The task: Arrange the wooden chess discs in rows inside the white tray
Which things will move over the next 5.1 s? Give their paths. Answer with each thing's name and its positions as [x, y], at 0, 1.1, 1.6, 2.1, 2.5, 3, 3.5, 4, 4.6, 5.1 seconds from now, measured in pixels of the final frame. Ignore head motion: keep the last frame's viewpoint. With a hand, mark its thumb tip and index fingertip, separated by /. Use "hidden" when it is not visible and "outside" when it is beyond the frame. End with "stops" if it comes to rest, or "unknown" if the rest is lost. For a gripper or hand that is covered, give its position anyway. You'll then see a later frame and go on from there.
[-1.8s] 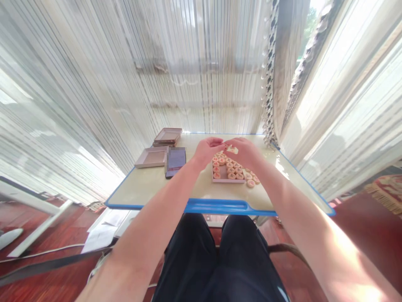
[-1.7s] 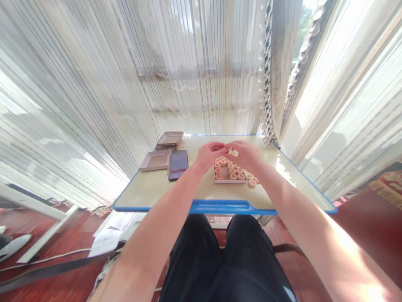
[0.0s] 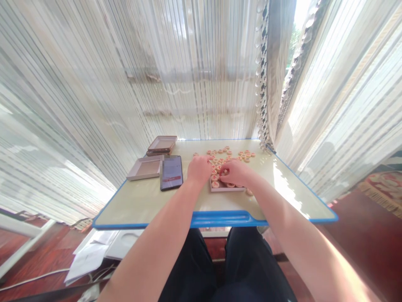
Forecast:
left hand: [207, 162]/[212, 160] [207, 166]/[213, 166] [207, 167]/[214, 167] [207, 167]/[214, 167] [206, 166]/[213, 166] [206, 166]/[212, 165] [206, 165]/[212, 165] [206, 165]/[212, 164] [201, 153]/[205, 152] [206, 157]/[211, 156]
right hand: [221, 177]/[221, 176] [220, 175]/[221, 175] [223, 167]/[220, 168] [222, 168]/[220, 168] [221, 176]/[221, 176] [221, 171]/[221, 172] [248, 164]/[244, 164] [248, 166]/[244, 164] [239, 165]/[243, 167] [244, 164]/[239, 160]

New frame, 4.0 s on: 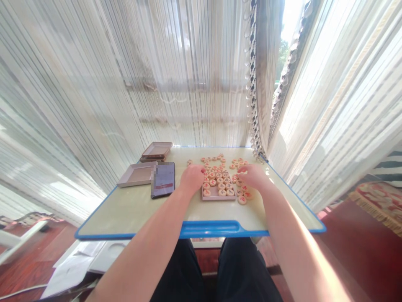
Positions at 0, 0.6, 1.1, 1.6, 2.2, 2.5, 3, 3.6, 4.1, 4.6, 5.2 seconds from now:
left hand: [199, 173]/[205, 172] [194, 161]/[198, 160] [199, 165]/[204, 164] [197, 166]/[201, 164] [198, 166]/[203, 166] [197, 165]/[202, 165] [207, 177]/[212, 178] [208, 186]/[209, 188] [206, 193]/[208, 196] [208, 190]/[209, 191] [207, 186]/[210, 190]
right hand: [241, 175]/[237, 173] [232, 173]/[236, 176] [237, 173]/[233, 168] [235, 174]/[233, 170] [227, 173]/[225, 172] [220, 174]/[216, 172] [216, 197]/[214, 195] [214, 196]/[214, 197] [213, 189]/[214, 191] [219, 175]/[219, 177] [223, 163]/[223, 168]

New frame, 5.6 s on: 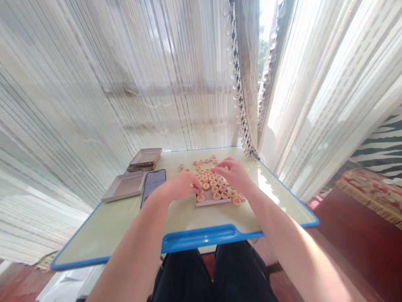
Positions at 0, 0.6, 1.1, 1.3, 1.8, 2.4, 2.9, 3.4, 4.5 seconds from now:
left hand: [199, 191]/[201, 194] [208, 175]/[209, 176] [209, 177]/[206, 181] [208, 175]/[206, 181] [206, 176]/[204, 182] [202, 180]/[196, 181] [204, 177]/[198, 182] [198, 166]/[199, 172] [197, 171]/[198, 174]
right hand: [214, 168]/[215, 171] [210, 169]/[209, 171] [212, 178]/[207, 174] [212, 178]/[207, 174] [210, 180]/[206, 174] [208, 181]/[207, 176] [210, 180]/[209, 176] [207, 186]/[208, 182] [205, 187]/[207, 183]

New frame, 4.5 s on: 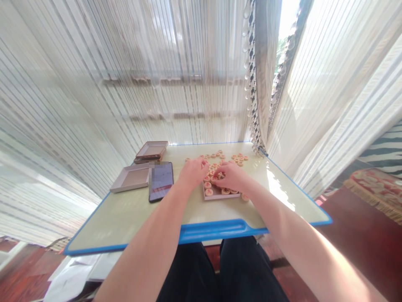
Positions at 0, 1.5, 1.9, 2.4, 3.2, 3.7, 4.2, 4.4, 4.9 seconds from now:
round wooden chess disc: hidden hidden hidden hidden hidden [232, 166] [229, 165] [217, 183] [215, 191]
right hand: [213, 180]/[214, 177] [230, 164]/[225, 163] [227, 166]/[220, 169] [231, 163]/[226, 165] [231, 166]/[230, 166] [231, 167]/[230, 167] [228, 167]/[226, 165] [219, 185]/[217, 183] [218, 195]/[216, 192]

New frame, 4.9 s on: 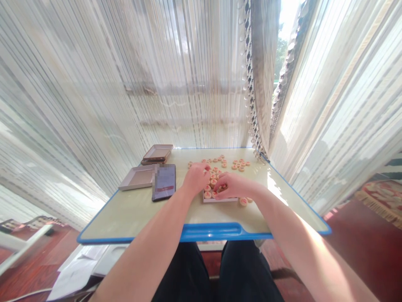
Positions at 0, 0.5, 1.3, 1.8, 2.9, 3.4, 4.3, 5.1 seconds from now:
round wooden chess disc: hidden hidden hidden hidden hidden [234, 170] [230, 167] [215, 187]
right hand: [217, 198]/[215, 195] [217, 197]/[214, 195] [215, 189]/[216, 193] [216, 192]/[219, 196] [224, 168]/[221, 171] [236, 171]/[232, 172] [230, 170]/[228, 167] [215, 191]/[215, 193]

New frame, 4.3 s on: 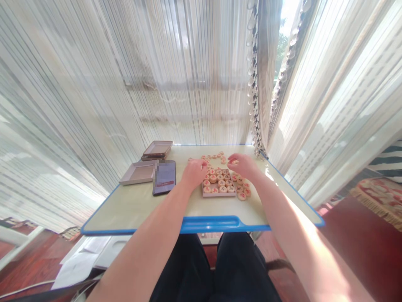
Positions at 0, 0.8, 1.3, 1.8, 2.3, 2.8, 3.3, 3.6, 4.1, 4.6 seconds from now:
round wooden chess disc: [229, 163] [214, 182] stops
right hand: [229, 166]/[227, 162] [214, 186]/[214, 187] [218, 184]/[213, 189] [217, 182]/[219, 188] [219, 185]/[216, 189] [217, 188]/[218, 191] [218, 188]/[219, 191] [215, 181]/[217, 186] [215, 183]/[217, 187] [218, 172]/[215, 174]

